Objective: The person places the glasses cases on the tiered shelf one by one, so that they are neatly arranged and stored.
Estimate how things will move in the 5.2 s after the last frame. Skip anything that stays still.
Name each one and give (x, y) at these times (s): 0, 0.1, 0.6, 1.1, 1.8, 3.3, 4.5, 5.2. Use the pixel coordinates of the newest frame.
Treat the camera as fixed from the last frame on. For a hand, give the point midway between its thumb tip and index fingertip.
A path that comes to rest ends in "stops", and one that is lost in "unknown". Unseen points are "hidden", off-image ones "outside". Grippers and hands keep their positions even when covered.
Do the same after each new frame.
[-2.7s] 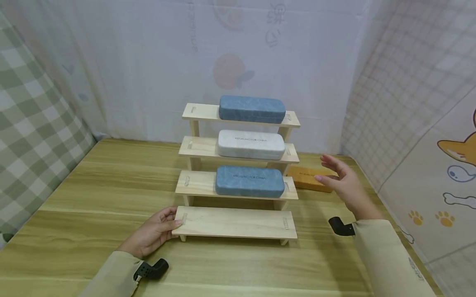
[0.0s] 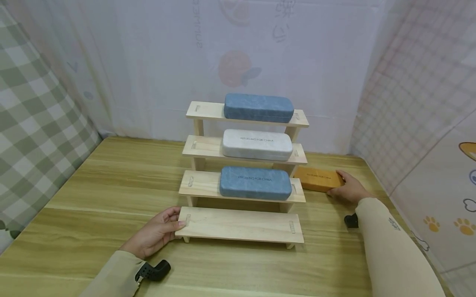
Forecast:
orange glasses case: (318, 180) (318, 180) (320, 179) (321, 178) (334, 181) (351, 200) (325, 227) (287, 229)
right hand: (339, 182) (339, 183) (337, 183) (339, 183) (354, 186) (375, 208) (350, 231) (313, 230)

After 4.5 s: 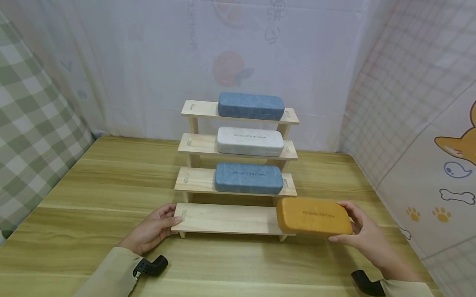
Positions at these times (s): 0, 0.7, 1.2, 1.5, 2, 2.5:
orange glasses case: (315, 217) (280, 220) (265, 218) (258, 217) (254, 216) (251, 217)
right hand: (338, 222) (304, 222) (288, 220) (281, 219) (277, 219) (274, 218)

